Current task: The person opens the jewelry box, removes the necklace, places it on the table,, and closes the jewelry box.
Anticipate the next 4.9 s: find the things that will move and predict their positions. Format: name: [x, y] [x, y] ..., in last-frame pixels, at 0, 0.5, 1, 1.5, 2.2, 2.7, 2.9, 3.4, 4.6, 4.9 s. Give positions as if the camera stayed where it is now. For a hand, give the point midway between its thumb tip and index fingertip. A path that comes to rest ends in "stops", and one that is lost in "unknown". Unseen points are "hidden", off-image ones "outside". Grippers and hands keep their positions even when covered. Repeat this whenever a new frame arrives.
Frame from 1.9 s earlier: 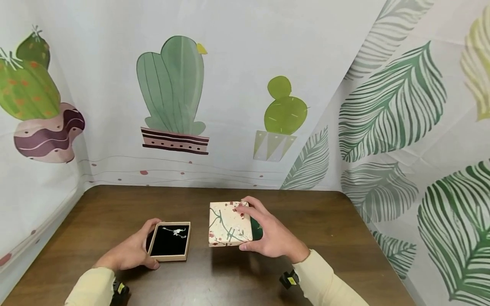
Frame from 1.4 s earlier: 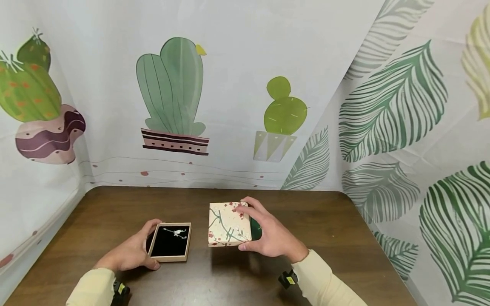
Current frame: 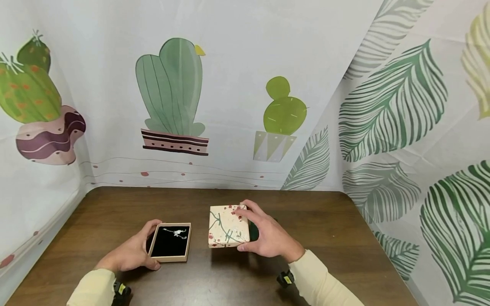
floral box lid: [229, 226] [228, 228] [226, 230] [226, 232] [226, 233] [227, 234] stops
right hand: [237, 231] [236, 233] [234, 235] [234, 235] [233, 238] stops

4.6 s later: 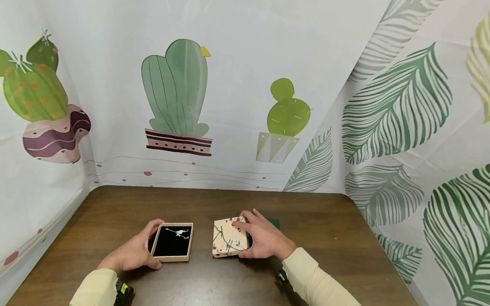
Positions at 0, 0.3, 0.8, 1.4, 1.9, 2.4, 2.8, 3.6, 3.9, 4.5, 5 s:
right hand: [236, 241] [237, 242] [237, 242] [238, 245] [239, 246] [239, 247] [238, 246] [230, 239] [225, 238] [215, 235] [206, 236]

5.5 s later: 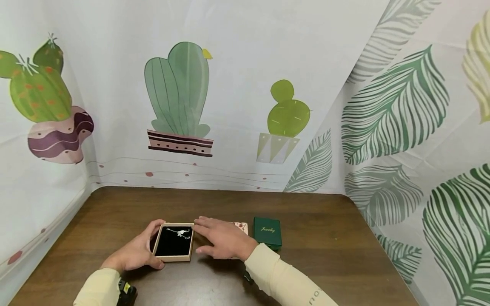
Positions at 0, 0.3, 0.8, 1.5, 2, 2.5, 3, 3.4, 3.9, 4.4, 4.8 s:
right hand: [195, 239] [188, 243] [182, 247] [178, 245] [181, 246] [185, 244] [182, 238] [183, 236] [184, 233] stops

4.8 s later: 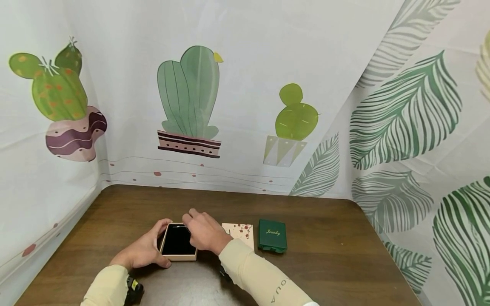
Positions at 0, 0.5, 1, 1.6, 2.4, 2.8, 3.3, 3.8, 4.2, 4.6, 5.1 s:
silver necklace: [184, 226] [184, 226] [184, 225] [185, 226] [181, 237] [185, 239] [185, 239] [185, 238] [188, 229] [194, 223] [199, 217]
black foam insert: [178, 241] [178, 241] [178, 241] [178, 241] [178, 241] [180, 239] [180, 239] [181, 238] [184, 229] [190, 223] [196, 218]
right hand: [192, 231] [191, 228] [188, 224] [186, 224] [184, 240] [195, 224] [194, 227] [193, 227] [197, 218] [204, 212] [210, 206]

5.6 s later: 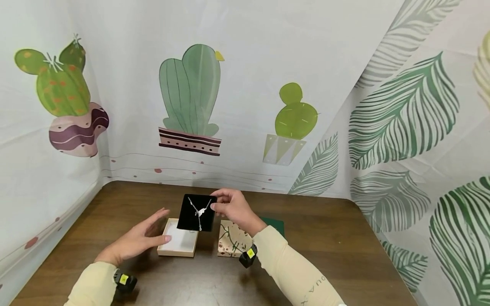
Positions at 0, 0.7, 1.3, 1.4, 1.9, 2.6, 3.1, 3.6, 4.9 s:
silver necklace: [200, 212] [195, 214] [196, 216] [198, 216] [198, 215] [203, 212] [204, 208] [204, 202] [212, 193]
black foam insert: [197, 212] [191, 215] [191, 216] [192, 216] [193, 219] [195, 222] [196, 224] [196, 228] [200, 236]
left hand: [170, 223] [182, 217] [184, 218] [186, 218] [189, 220] [190, 224] [189, 228] [188, 229] [191, 240]
right hand: [211, 202] [206, 204] [200, 211] [198, 215] [199, 212] [204, 205] [206, 199] [206, 195] [216, 178]

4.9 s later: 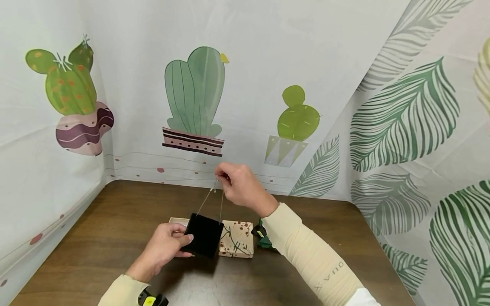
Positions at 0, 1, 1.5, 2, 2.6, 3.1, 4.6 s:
silver necklace: [215, 192] [225, 192] [228, 187] [229, 190] [224, 185] [221, 193] [219, 197]
black foam insert: [202, 235] [199, 239] [198, 246] [190, 238] [179, 232] [175, 232] [175, 234]
left hand: [193, 239] [187, 244] [185, 249] [180, 243] [170, 237] [165, 237] [164, 237]
right hand: [219, 178] [232, 166] [234, 160] [230, 162] [225, 170] [223, 174] [223, 178]

